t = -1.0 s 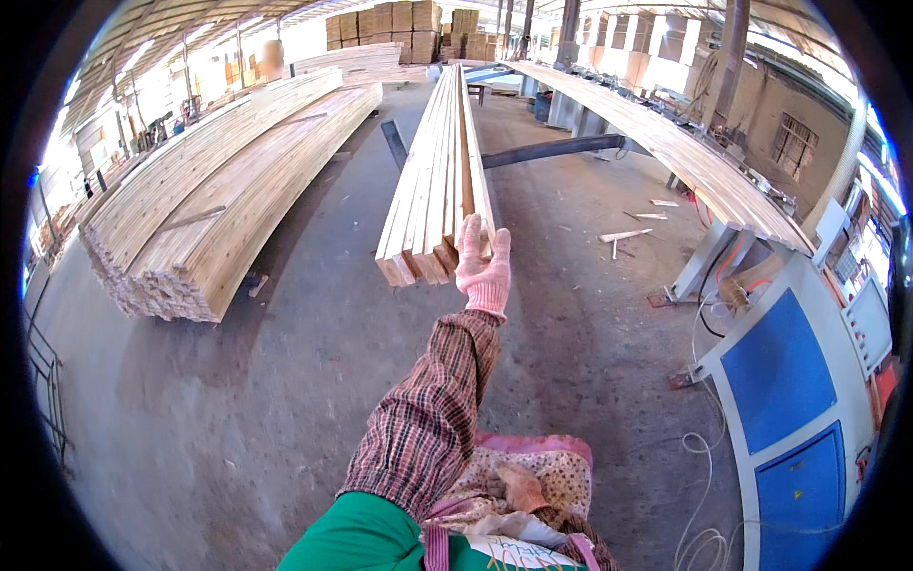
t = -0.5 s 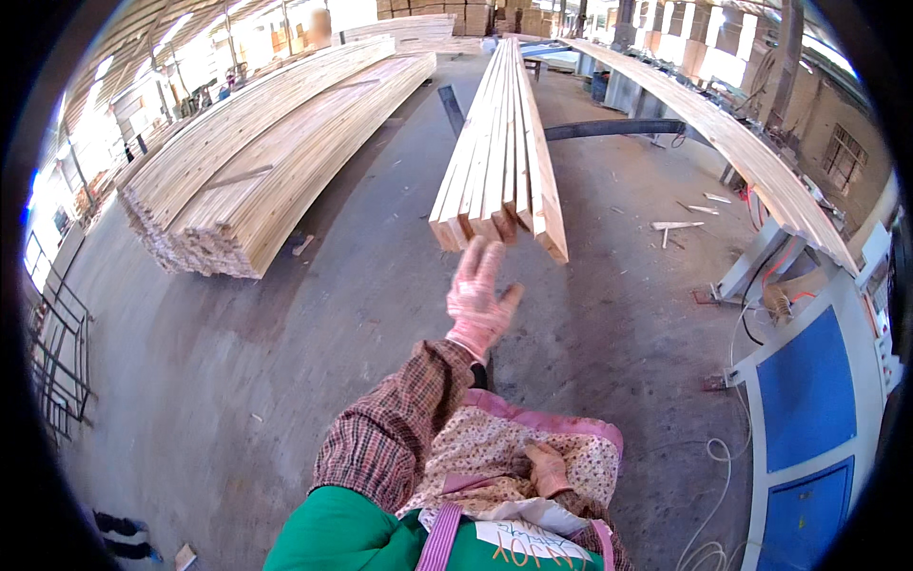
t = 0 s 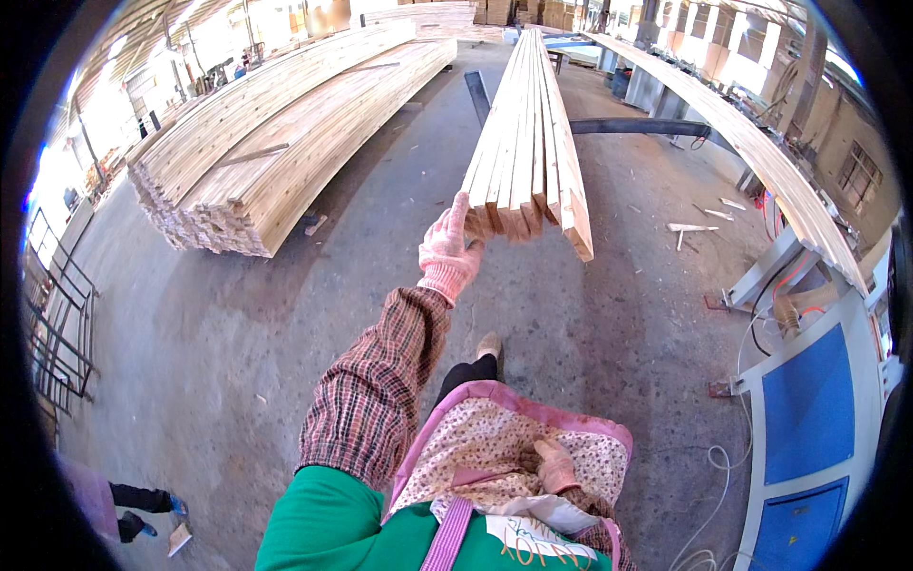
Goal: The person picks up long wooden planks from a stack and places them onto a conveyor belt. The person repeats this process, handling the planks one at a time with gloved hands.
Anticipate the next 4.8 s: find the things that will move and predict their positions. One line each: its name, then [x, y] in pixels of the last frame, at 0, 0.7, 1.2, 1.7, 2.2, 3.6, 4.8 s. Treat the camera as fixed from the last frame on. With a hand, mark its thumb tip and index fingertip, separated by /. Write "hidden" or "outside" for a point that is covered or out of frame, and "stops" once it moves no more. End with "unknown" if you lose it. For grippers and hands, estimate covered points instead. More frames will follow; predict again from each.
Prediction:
bundle of long wooden planks: [529, 143] [534, 140] [534, 138] [549, 136] [570, 125] [533, 122] [549, 123]
left hand: [479, 246]/[460, 195] [506, 241]/[509, 188] [534, 221]/[532, 171] [582, 248]/[570, 188] [573, 233]/[556, 179] [588, 225]/[569, 179] [580, 226]/[560, 179]

